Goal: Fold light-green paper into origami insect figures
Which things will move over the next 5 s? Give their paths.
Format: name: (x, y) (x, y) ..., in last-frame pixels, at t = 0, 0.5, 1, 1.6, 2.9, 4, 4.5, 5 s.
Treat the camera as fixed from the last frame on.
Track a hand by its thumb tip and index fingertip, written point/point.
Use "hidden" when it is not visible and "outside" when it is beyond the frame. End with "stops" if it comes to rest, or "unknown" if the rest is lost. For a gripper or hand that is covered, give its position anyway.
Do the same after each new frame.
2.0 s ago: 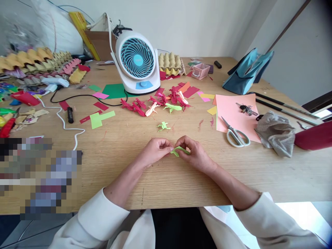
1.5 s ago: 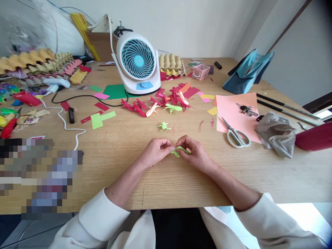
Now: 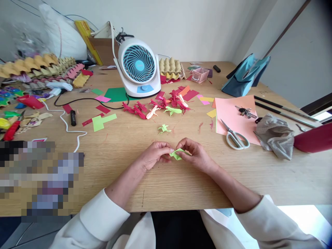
light-green folded origami paper: (177, 154) (177, 153) (179, 156) (179, 154) (182, 153) (180, 148) (176, 148) (174, 146)
left hand: (176, 151)/(173, 153) (175, 151)/(172, 154) (175, 152)/(174, 156) (175, 149)/(175, 152) (176, 148)/(177, 147) (181, 151)/(176, 147) (177, 145)/(174, 148) (179, 149)/(174, 149)
right hand: (177, 153)/(178, 151) (178, 151)/(178, 150) (176, 150)/(177, 149) (176, 150)/(179, 152) (178, 145)/(181, 147) (180, 144)/(181, 146) (177, 148)/(181, 148) (177, 147)/(181, 148)

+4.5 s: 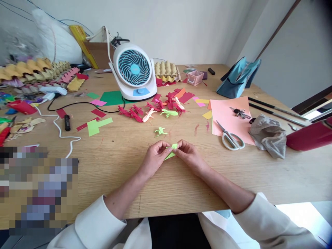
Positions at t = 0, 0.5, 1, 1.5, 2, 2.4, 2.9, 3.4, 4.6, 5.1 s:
light-green folded origami paper: (172, 151) (170, 148) (170, 151) (168, 153) (169, 154) (165, 154) (166, 154) (166, 153) (168, 152) (169, 153)

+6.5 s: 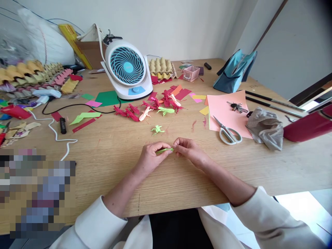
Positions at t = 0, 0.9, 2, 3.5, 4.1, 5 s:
left hand: (171, 150)/(172, 150) (171, 150)/(171, 151) (171, 151)/(172, 151) (170, 144)/(169, 146) (170, 146)/(169, 147) (163, 139)/(165, 137)
right hand: (171, 146)/(175, 149) (172, 148)/(175, 150) (172, 148)/(174, 152) (167, 150)/(170, 152) (169, 153)/(173, 155) (170, 147)/(170, 142)

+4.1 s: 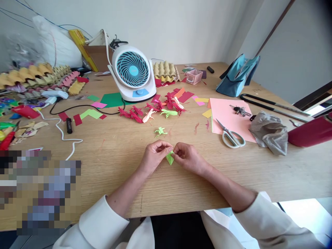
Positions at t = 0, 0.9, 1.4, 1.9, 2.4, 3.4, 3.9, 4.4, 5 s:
light-green folded origami paper: (170, 157) (172, 148) (173, 147) (172, 144) (168, 145) (171, 150) (171, 151) (170, 151) (168, 158)
left hand: (173, 148)/(172, 149) (167, 140)/(168, 139) (172, 146)/(169, 147) (172, 148)/(170, 136) (174, 148)/(171, 147) (170, 152)/(170, 141) (170, 146)/(167, 149) (171, 147)/(170, 151) (175, 151)/(174, 149)
right hand: (172, 155)/(176, 157) (173, 149)/(174, 144) (175, 144)/(175, 147) (175, 147)/(177, 143) (174, 152)/(173, 147) (176, 149)/(175, 147) (170, 150)/(172, 151) (170, 153)/(178, 156) (178, 150)/(169, 150)

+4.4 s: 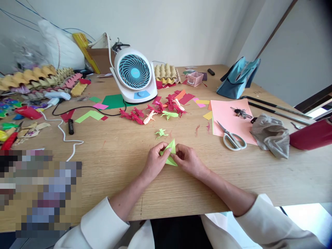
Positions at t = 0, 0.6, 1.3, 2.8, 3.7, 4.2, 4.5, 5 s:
light-green folded origami paper: (171, 153) (169, 160) (166, 156) (169, 156) (171, 155) (171, 154) (168, 152) (167, 152)
left hand: (172, 149)/(171, 153) (176, 153)/(175, 151) (174, 153)/(174, 147) (175, 156)/(174, 154) (172, 156)/(177, 152) (170, 154)/(175, 152) stops
right hand: (171, 155)/(178, 158) (179, 152)/(170, 152) (179, 154)/(173, 155) (181, 154)/(180, 156) (180, 153)/(180, 154) (184, 150)/(181, 152) (180, 151)/(178, 151) (180, 149)/(179, 151)

